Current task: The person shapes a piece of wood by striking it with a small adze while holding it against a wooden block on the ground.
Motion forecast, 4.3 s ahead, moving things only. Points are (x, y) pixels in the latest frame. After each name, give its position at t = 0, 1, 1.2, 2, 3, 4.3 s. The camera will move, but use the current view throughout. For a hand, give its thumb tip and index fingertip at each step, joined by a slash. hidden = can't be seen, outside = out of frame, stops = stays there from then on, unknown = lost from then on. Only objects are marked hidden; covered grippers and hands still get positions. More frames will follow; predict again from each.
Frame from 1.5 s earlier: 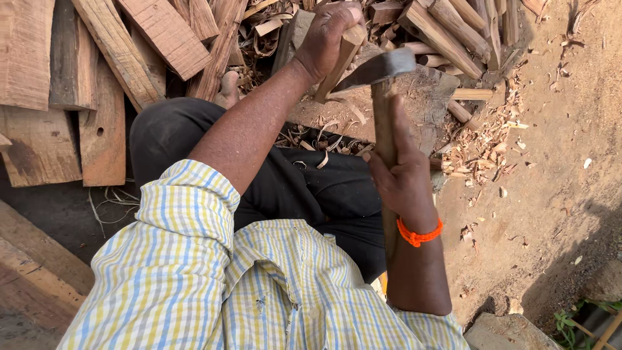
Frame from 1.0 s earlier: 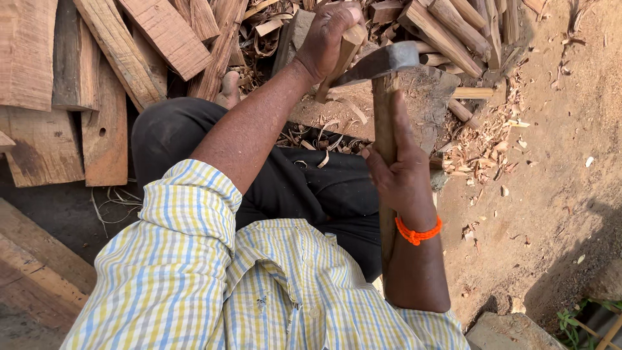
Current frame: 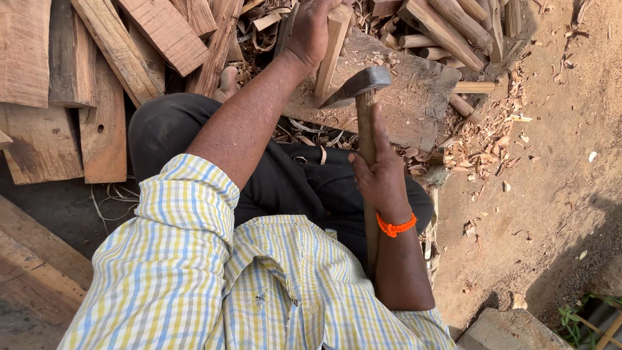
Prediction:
small adze with wooden handle: (365, 117) (422, 113) (371, 104) (451, 113) (366, 123) (367, 125)
left hand: outside/(349, 13) (339, 12)/(349, 19) (340, 15)/(354, 28) (337, 20)/(354, 23) (355, 5)/(362, 9) (340, 47)/(332, 18)
right hand: (354, 158)/(377, 106) (394, 154)/(445, 99) (375, 145)/(414, 84) (405, 154)/(467, 105) (351, 158)/(378, 107) (350, 158)/(383, 109)

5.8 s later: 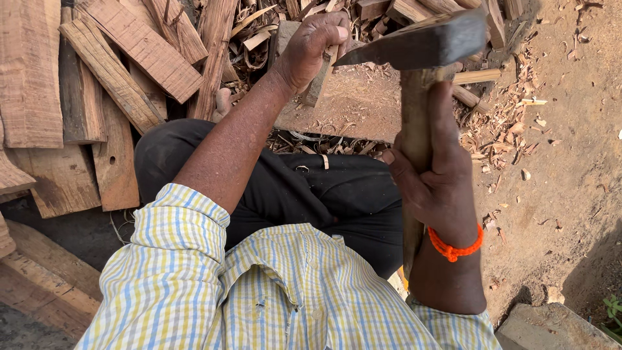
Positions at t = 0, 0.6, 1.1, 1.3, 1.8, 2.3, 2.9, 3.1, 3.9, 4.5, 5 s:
small adze with wooden handle: (416, 107) (358, 111) (371, 103) (381, 111) (359, 117) (360, 123) (359, 126) (362, 124) (399, 115) (366, 111) (359, 111)
short faceted wooden stick: (321, 76) (323, 73) (322, 68) (326, 68) (328, 68) (315, 65) (314, 65) (314, 68) (319, 71) stops
left hand: (341, 34)/(338, 50) (339, 32)/(338, 50) (337, 27)/(338, 40) (340, 31)/(340, 48) (339, 32)/(340, 50) (318, 7)/(328, 37) (320, 3)/(330, 31) (311, 1)/(326, 30) (328, 18)/(336, 43) (329, 18)/(336, 44) (330, 20)/(337, 39)
right hand: (392, 150)/(448, 89) (365, 154)/(388, 90) (356, 146)/(382, 83) (370, 153)/(398, 98) (358, 155)/(376, 101) (354, 157)/(374, 105) (351, 162)/(372, 110) (351, 162)/(372, 109) (375, 158)/(410, 99) (364, 151)/(395, 90) (365, 152)/(394, 98)

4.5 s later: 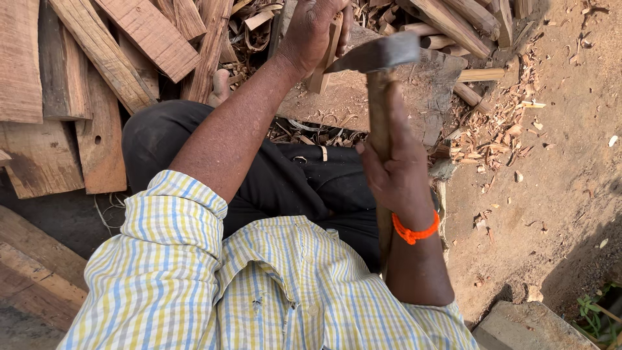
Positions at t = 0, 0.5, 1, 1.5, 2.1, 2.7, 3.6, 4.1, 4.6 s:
small adze with wooden handle: (378, 101) (370, 101) (358, 106) (367, 117) (426, 91) (439, 106) (402, 100) (389, 108) (374, 106)
left hand: outside/(346, 28) (343, 0)/(347, 22) (342, 2)/(342, 28) outside/(343, 21) (350, 11)/(349, 37) (350, 2)/(350, 28) (352, 3)/(353, 28) (352, 9)/(354, 30) outside/(350, 22)
right hand: (371, 144)/(412, 81) (372, 145)/(409, 89) (358, 146)/(383, 92) (360, 158)/(384, 99) (400, 144)/(468, 73) (402, 151)/(462, 85) (389, 147)/(436, 80) (375, 152)/(417, 89) (369, 153)/(404, 87)

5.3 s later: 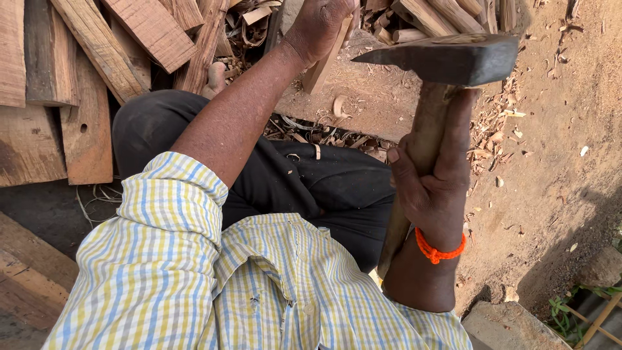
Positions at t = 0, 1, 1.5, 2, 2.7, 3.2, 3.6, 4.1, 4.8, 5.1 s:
small adze with wooden handle: (430, 119) (419, 101) (370, 108) (391, 84) (451, 100) (361, 106) (347, 113) (347, 115) (362, 118) (360, 118)
short faceted wooden stick: (328, 54) (328, 54) (323, 46) (329, 56) (332, 55) (332, 50) (331, 61) (329, 61) (314, 36) (340, 23)
left hand: (354, 1)/(353, 18) outside/(341, 22) outside/(346, 8) (366, 8)/(360, 32) (367, 9)/(359, 32) (360, 3)/(355, 28) (364, 3)/(358, 27) (355, 4)/(355, 24) outside (349, 56)/(335, 26)
right hand: (389, 150)/(450, 98) (390, 140)/(443, 83) (361, 150)/(385, 89) (376, 132)/(415, 62) (404, 146)/(467, 78) (357, 149)/(382, 87) (351, 147)/(368, 84) (353, 147)/(377, 88) (352, 148)/(380, 98) (351, 148)/(380, 97)

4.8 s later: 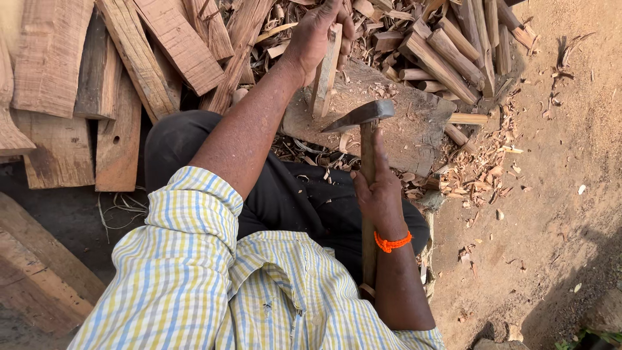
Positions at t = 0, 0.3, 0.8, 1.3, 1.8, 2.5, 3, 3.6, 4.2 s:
small adze with wooden handle: (367, 146) (365, 146) (367, 153) (374, 141) (418, 139) (507, 162) (488, 151) (491, 159) (390, 137)
short faceted wooden stick: (327, 71) (351, 59) (322, 96) (335, 97) (337, 105) (337, 104) (336, 102) stops
left hand: (336, 6)/(349, 39) (358, 89)/(346, 61) (336, 90)/(334, 62) (355, 50)/(357, 72) (358, 71)/(359, 86) (357, 72)/(360, 84) (356, 69)/(357, 79) (354, 66)/(356, 77) (352, 61)/(356, 70)
right hand: (356, 174)/(384, 130) (355, 174)/(384, 129) (352, 182)/(352, 137) (362, 181)/(391, 127) (395, 184)/(444, 127) (435, 190)/(522, 150) (433, 186)/(518, 141) (422, 184)/(501, 148) (379, 180)/(418, 129)

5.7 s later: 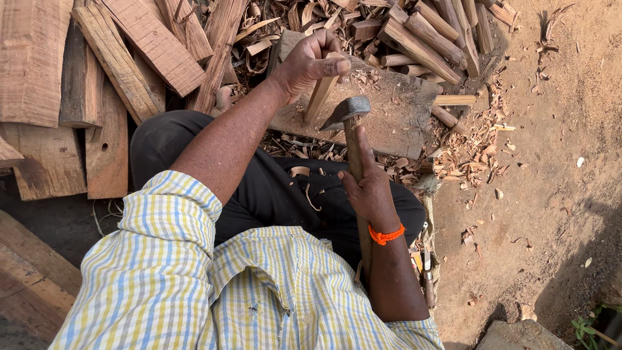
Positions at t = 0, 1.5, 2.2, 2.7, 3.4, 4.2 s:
small adze with wooden handle: (353, 142) (403, 123) (402, 123) (407, 122) (401, 131) (377, 131)
short faceted wooden stick: (322, 89) (321, 98) (322, 100) (322, 102) (321, 100) (322, 94)
left hand: (343, 62)/(338, 54) (345, 66)/(342, 73) (350, 68)/(345, 75) (349, 73)/(342, 81) (348, 67)/(339, 76) (344, 59)/(339, 70)
right hand: (339, 174)/(363, 127) (388, 156)/(445, 106) (388, 163)/(425, 102) (388, 164)/(428, 105) (383, 164)/(433, 112) (364, 166)/(396, 116)

